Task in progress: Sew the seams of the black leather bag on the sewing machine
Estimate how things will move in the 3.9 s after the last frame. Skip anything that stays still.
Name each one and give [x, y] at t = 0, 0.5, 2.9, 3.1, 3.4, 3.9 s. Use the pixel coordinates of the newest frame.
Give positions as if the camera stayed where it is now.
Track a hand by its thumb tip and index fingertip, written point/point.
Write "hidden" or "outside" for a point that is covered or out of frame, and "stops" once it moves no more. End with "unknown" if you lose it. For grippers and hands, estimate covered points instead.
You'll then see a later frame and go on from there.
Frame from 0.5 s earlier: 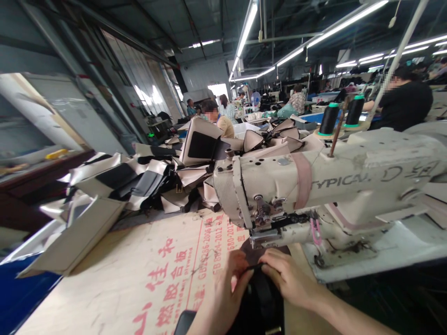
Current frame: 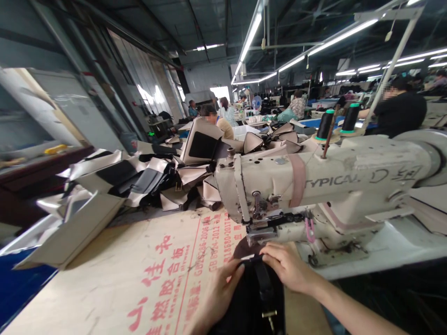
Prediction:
black and beige leather bag: [255, 298] [257, 290] [195, 254] [197, 254] [196, 253] [197, 243]
left hand: [245, 267]/[250, 271] [248, 260]/[255, 256] [252, 238]/[238, 241] [250, 229]/[233, 237] [244, 242]/[240, 235] [241, 238]/[241, 244]
right hand: [264, 257]/[259, 261] [265, 254]/[262, 259] [253, 236]/[245, 246] [250, 239]/[244, 242] [250, 236]/[245, 245] [248, 234]/[241, 240]

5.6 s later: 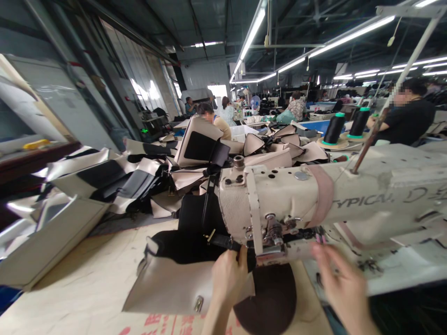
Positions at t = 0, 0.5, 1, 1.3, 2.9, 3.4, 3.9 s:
black and beige leather bag: [190, 259] [190, 261] [192, 255] [201, 243] [197, 250] [163, 269] outside
left hand: [242, 246]/[242, 260] [244, 247]/[243, 263] [242, 244]/[242, 257] [239, 242]/[240, 250] [247, 267]/[239, 254] [202, 282]/[201, 267] outside/[199, 313]
right hand: [318, 255]/[316, 248] [389, 274]/[394, 253] [401, 260]/[404, 239] [399, 260]/[403, 239] unknown

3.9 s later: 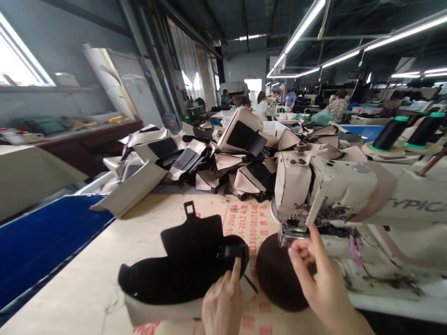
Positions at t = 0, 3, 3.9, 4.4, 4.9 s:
black and beige leather bag: [185, 274] [215, 278] [299, 321] [310, 313] [315, 315]
right hand: [301, 260]/[309, 228] [247, 289]/[247, 256] [326, 298]/[307, 276] [327, 306]/[307, 296] [325, 310]/[319, 312]

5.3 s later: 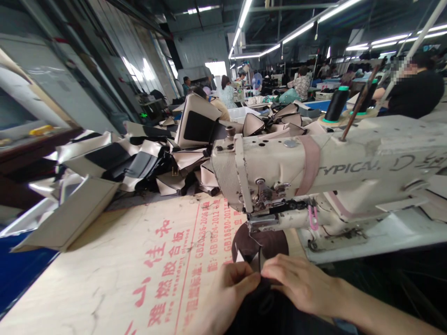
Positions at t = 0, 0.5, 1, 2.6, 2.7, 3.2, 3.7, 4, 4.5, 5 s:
black and beige leather bag: [269, 307] [271, 316] [265, 296] [203, 265] [202, 264] [205, 253] [204, 255] [203, 257] [208, 254] [209, 254]
left hand: [261, 274]/[253, 290] [242, 303]/[257, 274] [242, 269]/[251, 259] [250, 224]/[235, 223] [249, 219]/[236, 219] [241, 215]/[236, 225] [240, 215]/[235, 226] [239, 213]/[236, 222] [237, 213]/[235, 215] [239, 214]/[235, 222]
right hand: [277, 287]/[264, 281] [274, 281]/[261, 279] [263, 257]/[255, 256] [249, 229]/[242, 236] [248, 228]/[241, 234] [250, 221]/[243, 232] [250, 222]/[243, 233] [251, 221]/[246, 236] [335, 216]/[337, 205] [371, 232]/[378, 215]

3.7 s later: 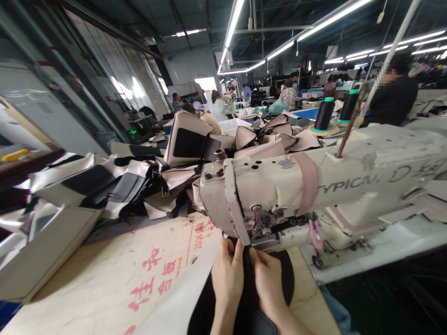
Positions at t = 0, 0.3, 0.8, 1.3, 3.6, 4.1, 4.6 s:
black and beige leather bag: [201, 298] [201, 300] [205, 295] [207, 296] [212, 290] [216, 283] outside
left hand: [240, 241]/[235, 254] [239, 239]/[236, 250] [237, 238]/[235, 241] [239, 240]/[235, 250] [232, 257]/[234, 228] [241, 258]/[246, 240] outside/[193, 333]
right hand: [252, 249]/[245, 262] [252, 247]/[249, 266] [345, 238]/[345, 223] [383, 248]/[388, 230] unknown

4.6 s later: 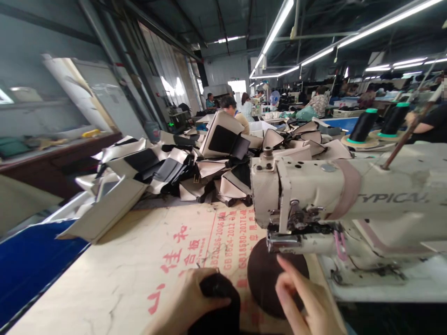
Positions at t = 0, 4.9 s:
black and beige leather bag: [213, 305] [140, 168]

